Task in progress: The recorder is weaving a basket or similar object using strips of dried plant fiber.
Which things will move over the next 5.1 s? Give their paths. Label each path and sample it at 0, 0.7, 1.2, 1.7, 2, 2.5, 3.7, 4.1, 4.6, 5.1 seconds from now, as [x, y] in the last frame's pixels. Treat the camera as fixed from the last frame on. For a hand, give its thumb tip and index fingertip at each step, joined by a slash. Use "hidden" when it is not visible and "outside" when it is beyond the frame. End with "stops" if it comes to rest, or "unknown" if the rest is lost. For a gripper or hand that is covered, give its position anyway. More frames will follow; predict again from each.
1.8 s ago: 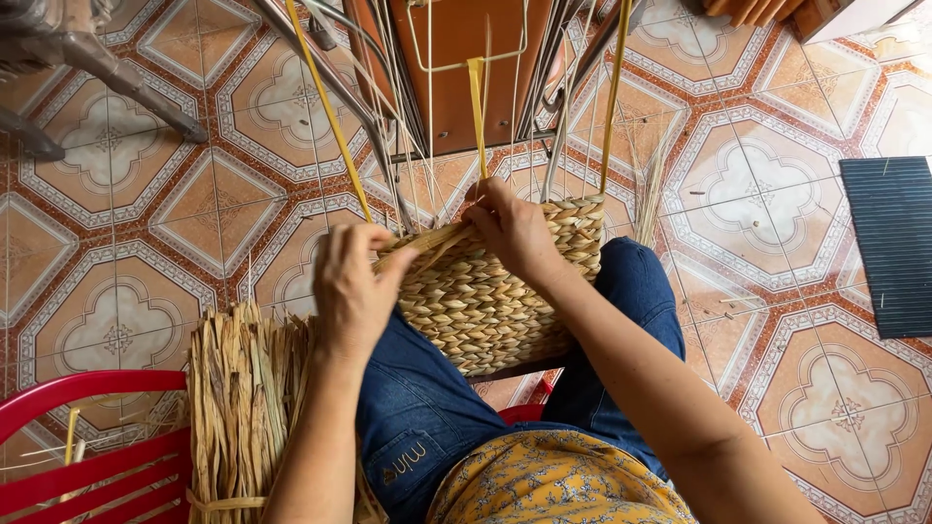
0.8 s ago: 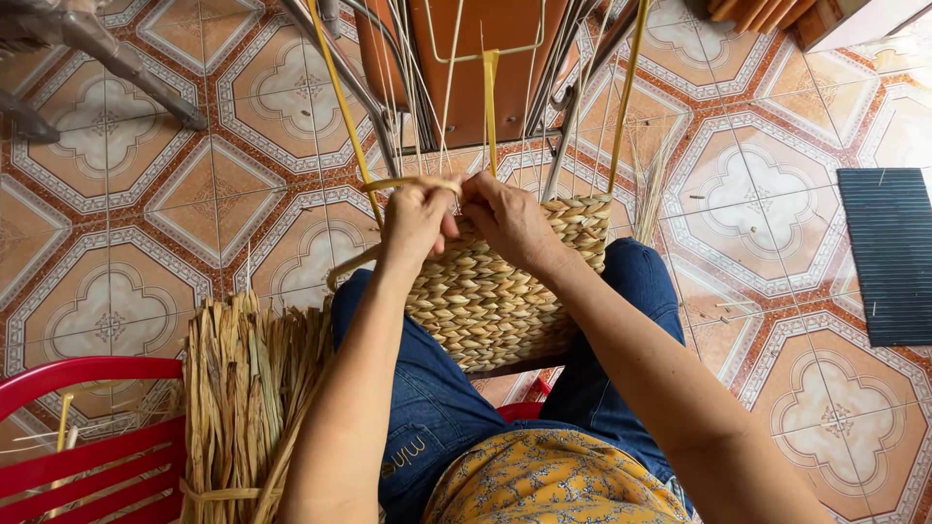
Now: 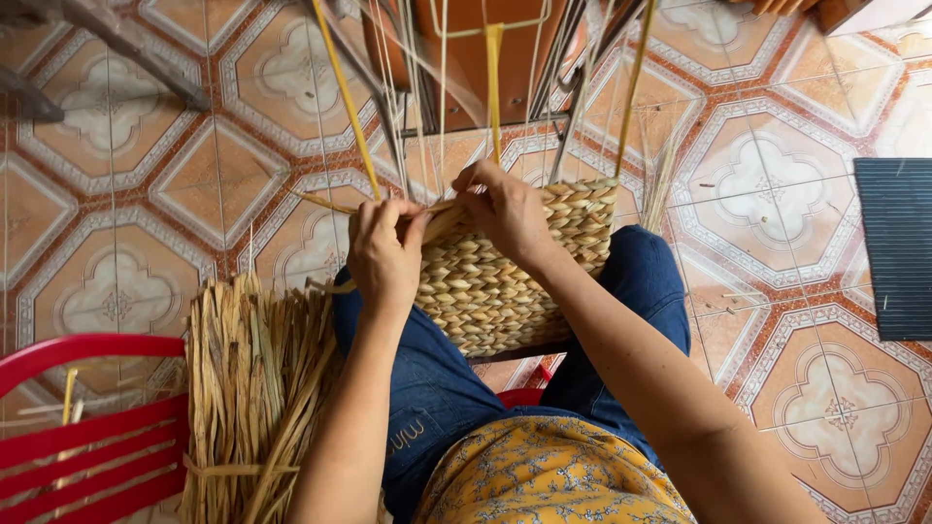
long dried fiber strip: hidden hidden [232, 315] outside [336, 302] [343, 278] [309, 205] [391, 138] [193, 117] [364, 232]
left hand: [426, 214]/[413, 212] [239, 291]/[229, 285] [234, 250]/[241, 249] [130, 193]/[99, 166] [449, 208]/[448, 203] [475, 209]/[471, 199] [439, 214]/[423, 203] [446, 175]/[450, 178] [385, 204]/[366, 160] [433, 228]/[419, 211]
right hand: [463, 194]/[465, 185] [510, 226]/[499, 221] [512, 236]/[501, 234] [501, 213]/[495, 199] [483, 192]/[488, 188] [494, 229]/[501, 222] [448, 204]/[453, 196] [471, 188]/[469, 179] [454, 192]/[456, 195] [463, 186]/[466, 178]

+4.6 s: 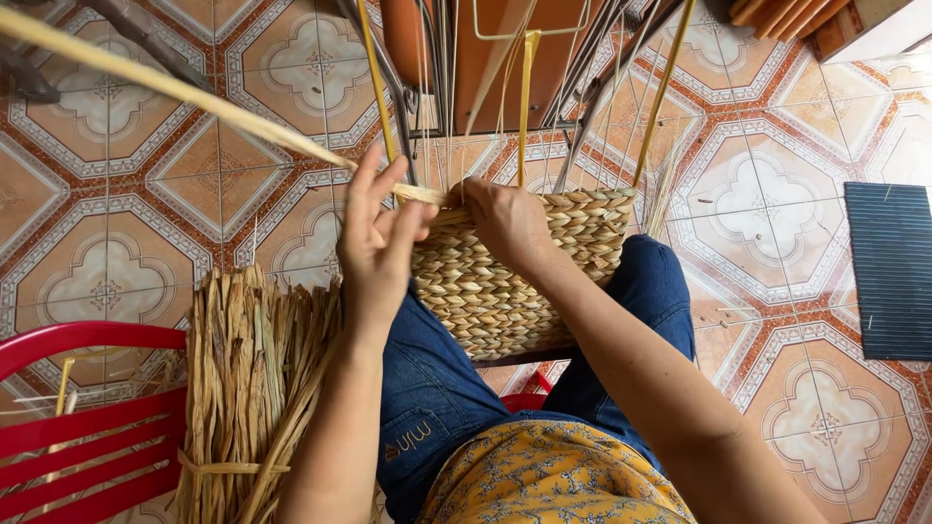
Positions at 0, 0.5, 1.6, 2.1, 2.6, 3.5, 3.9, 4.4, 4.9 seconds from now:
long dried fiber strip: [218, 109] [377, 230] [426, 155] [351, 207] [415, 238] hidden hidden hidden hidden
left hand: [405, 202]/[387, 158] [444, 229]/[432, 211] [439, 163]/[442, 168] [313, 236]/[343, 187] [439, 241]/[416, 220] [426, 191]/[431, 187] [272, 199]/[328, 196] [391, 228]/[381, 222] [396, 230]/[383, 227]
right hand: [466, 194]/[467, 197] [477, 188]/[479, 180] [466, 192]/[471, 187] [442, 196]/[446, 196] [452, 191]/[453, 184] [447, 193]/[446, 192] [424, 192]/[425, 191] [432, 189]/[438, 188] [414, 218]/[411, 200]

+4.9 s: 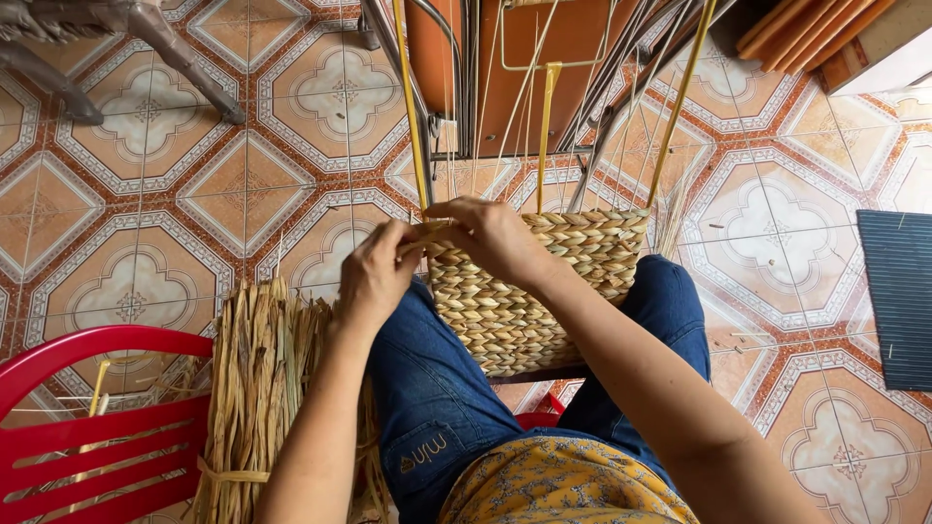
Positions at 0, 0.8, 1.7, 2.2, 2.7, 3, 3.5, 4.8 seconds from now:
left hand: [418, 242]/[406, 239] [426, 344]/[412, 326] [410, 206]/[424, 210] [353, 211]/[360, 209] [366, 275]/[372, 271] [422, 254]/[441, 255] [417, 228]/[418, 221] [425, 218]/[430, 217]
right hand: [437, 230]/[434, 213] [444, 211]/[452, 199] [438, 208]/[441, 207] [496, 204]/[488, 200] [408, 235]/[420, 220] [394, 223]/[412, 216] [379, 223]/[392, 209] [457, 241]/[453, 235]

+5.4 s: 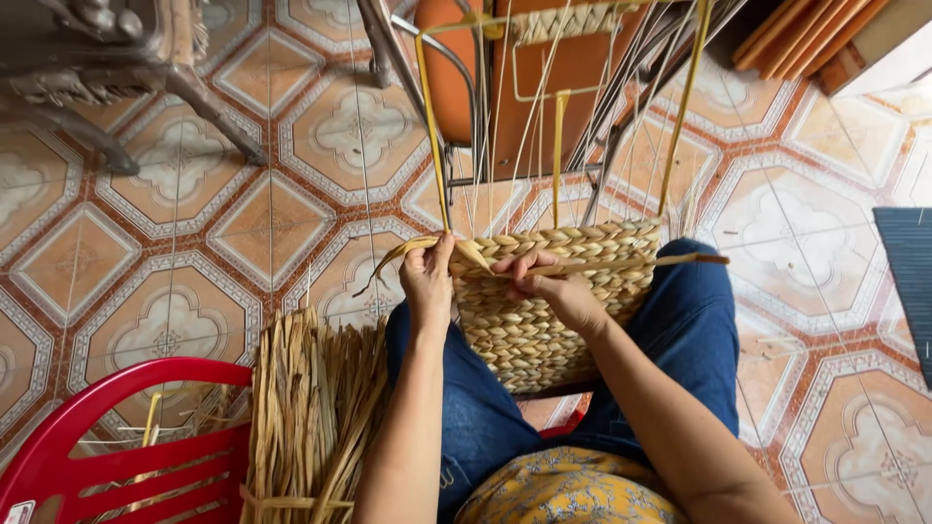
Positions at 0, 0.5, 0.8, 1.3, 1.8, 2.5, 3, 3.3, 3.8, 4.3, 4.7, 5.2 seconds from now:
woven basket on yellow wire frame: [550, 298] [530, 310] [519, 309] [513, 300] [539, 301] [554, 310] stops
left hand: [444, 238]/[447, 240] [416, 239]/[417, 241] [415, 234]/[407, 237] [405, 254]/[399, 244] [457, 249]/[454, 240] [464, 246]/[463, 240] [453, 246]/[453, 244] [468, 233]/[465, 233] [474, 240]/[473, 235] [460, 233]/[461, 232] [472, 241]/[477, 235] [474, 230]/[470, 229]
right hand: [519, 279]/[521, 280] [537, 293]/[521, 281] [536, 284]/[518, 271] [533, 304]/[521, 288] [504, 288]/[495, 257] [540, 241]/[529, 219] [490, 218]/[488, 222] [492, 291]/[485, 292] [499, 253]/[506, 232] [550, 278]/[549, 258] [511, 268]/[513, 263] [517, 258]/[526, 253]

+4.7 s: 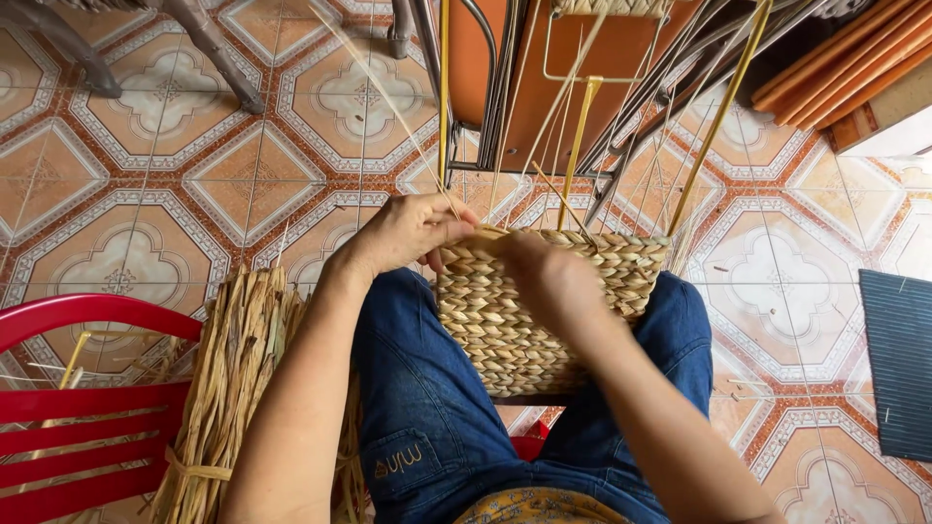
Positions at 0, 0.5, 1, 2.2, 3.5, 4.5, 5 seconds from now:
left hand: [465, 221]/[471, 216] [468, 210]/[465, 208] [471, 214]/[469, 211] [489, 210]/[478, 198] [501, 223]/[505, 219] [486, 200]/[484, 196] [290, 300]/[284, 293]
right hand: [501, 257]/[504, 253] [509, 248]/[520, 244] [508, 219]/[510, 204] [489, 286]/[521, 250] [538, 229]/[530, 215] [558, 246]/[572, 249] [560, 248]/[569, 249]

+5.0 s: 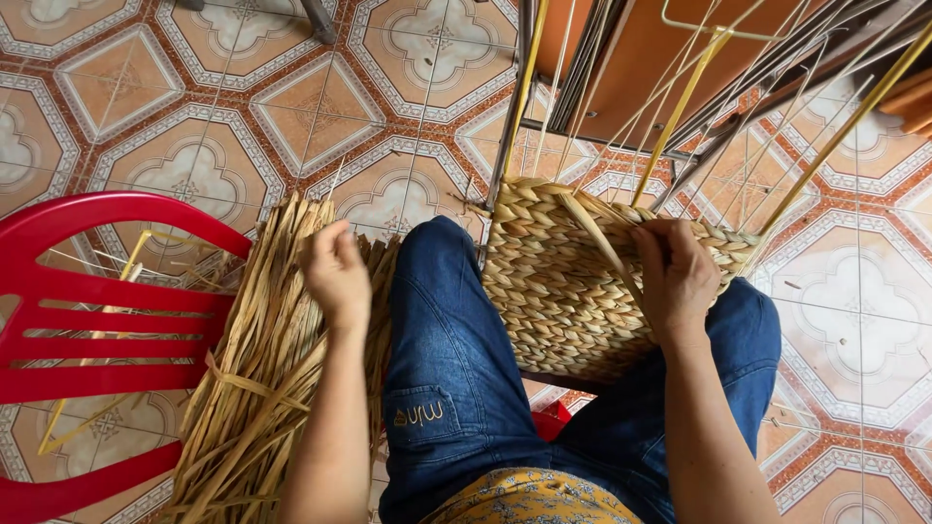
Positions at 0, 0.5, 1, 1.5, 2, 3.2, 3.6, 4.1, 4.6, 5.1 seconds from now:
woven basket on yellow wire frame: [597, 284] [600, 282] [616, 289] [614, 286] [618, 290] [610, 286] [614, 292] stops
long dried fiber strip: hidden [322, 240] [478, 299] [480, 300] [655, 286] [735, 308] [724, 320] [681, 293] [716, 312] [736, 309]
left hand: [350, 232]/[345, 224] [324, 243]/[316, 242] [587, 275]/[582, 271] [634, 299]/[628, 292] [590, 190]/[586, 172] [597, 180]/[596, 175] [598, 187]/[589, 185] [597, 186]/[600, 184] [595, 176]/[593, 164] [619, 178]/[616, 170]
right hand: [638, 230]/[647, 233] [641, 231]/[649, 232] [660, 263]/[673, 239] [651, 317]/[644, 291] outside [616, 253]/[632, 246] [631, 191]/[633, 190] [673, 209]/[694, 174] [649, 236]/[676, 220] [635, 228]/[648, 216]

